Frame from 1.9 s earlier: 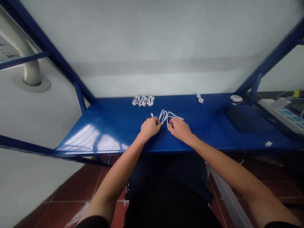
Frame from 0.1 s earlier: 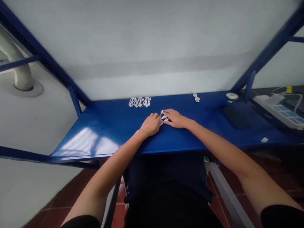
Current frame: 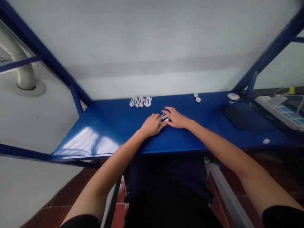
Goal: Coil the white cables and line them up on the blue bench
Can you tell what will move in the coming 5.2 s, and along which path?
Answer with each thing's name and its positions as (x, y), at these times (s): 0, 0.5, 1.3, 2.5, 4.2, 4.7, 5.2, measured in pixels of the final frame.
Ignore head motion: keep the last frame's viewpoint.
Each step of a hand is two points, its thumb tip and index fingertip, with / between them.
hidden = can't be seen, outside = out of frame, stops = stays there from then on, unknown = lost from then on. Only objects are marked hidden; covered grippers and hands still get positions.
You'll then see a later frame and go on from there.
white cable: (164, 118) (162, 120) (163, 113) hidden (165, 107) (169, 109) (170, 110)
left hand: (164, 123)/(164, 118) (161, 119)/(162, 119) (160, 107)/(161, 111) (171, 112)/(167, 114) (165, 109)/(164, 115) (168, 111)/(166, 117) (170, 111)/(167, 118)
right hand: (164, 122)/(161, 111) (161, 122)/(157, 115) (160, 113)/(161, 115) unknown

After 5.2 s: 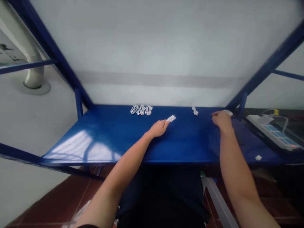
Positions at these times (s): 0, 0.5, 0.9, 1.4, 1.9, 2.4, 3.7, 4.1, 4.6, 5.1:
white cable: (170, 120) (169, 114) (172, 117) (173, 117) (169, 115) (168, 113) (166, 116) (165, 115) (171, 118) (169, 120)
left hand: (170, 121)/(167, 128) (168, 115)/(165, 123) (170, 118)/(169, 125) (172, 117)/(169, 123) (168, 116)/(167, 122) (166, 115)/(165, 121) (165, 117)/(164, 123) (165, 116)/(164, 119) (168, 123)/(167, 121) (166, 125)/(166, 122)
right hand: (215, 118)/(211, 115) (166, 117)/(167, 117) (169, 121)/(170, 118) (170, 121)/(172, 117) (166, 122)/(167, 123) (167, 121)/(167, 121) (166, 122)/(166, 123) (164, 119)/(165, 120) (168, 114)/(167, 123) (165, 123)/(167, 127)

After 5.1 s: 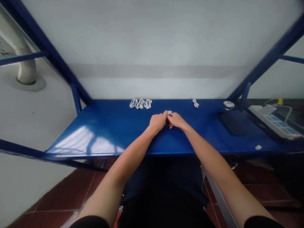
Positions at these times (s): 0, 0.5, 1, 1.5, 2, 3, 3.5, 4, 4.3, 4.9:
left hand: (165, 118)/(166, 115) (166, 116)/(164, 114) (166, 114)/(165, 116) (167, 111)/(165, 118) (163, 112)/(161, 114) (164, 113)/(162, 115) (165, 111)/(165, 114) (164, 111)/(166, 113) (165, 112)/(167, 115) (168, 112)/(165, 114)
right hand: (164, 116)/(166, 120) (165, 114)/(167, 118) (165, 113)/(168, 118) (164, 113)/(166, 119) (166, 114)/(165, 118) (165, 115)/(162, 116) (166, 112)/(164, 113) stops

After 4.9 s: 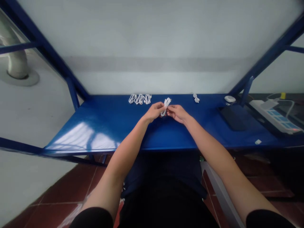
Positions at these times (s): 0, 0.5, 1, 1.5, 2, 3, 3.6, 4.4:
left hand: (168, 107)/(165, 109) (167, 107)/(164, 109) (165, 106)/(163, 109) (166, 108)/(164, 110) (164, 107)/(164, 109) (161, 111)/(160, 114) (160, 114)/(160, 110) (164, 117)/(156, 106)

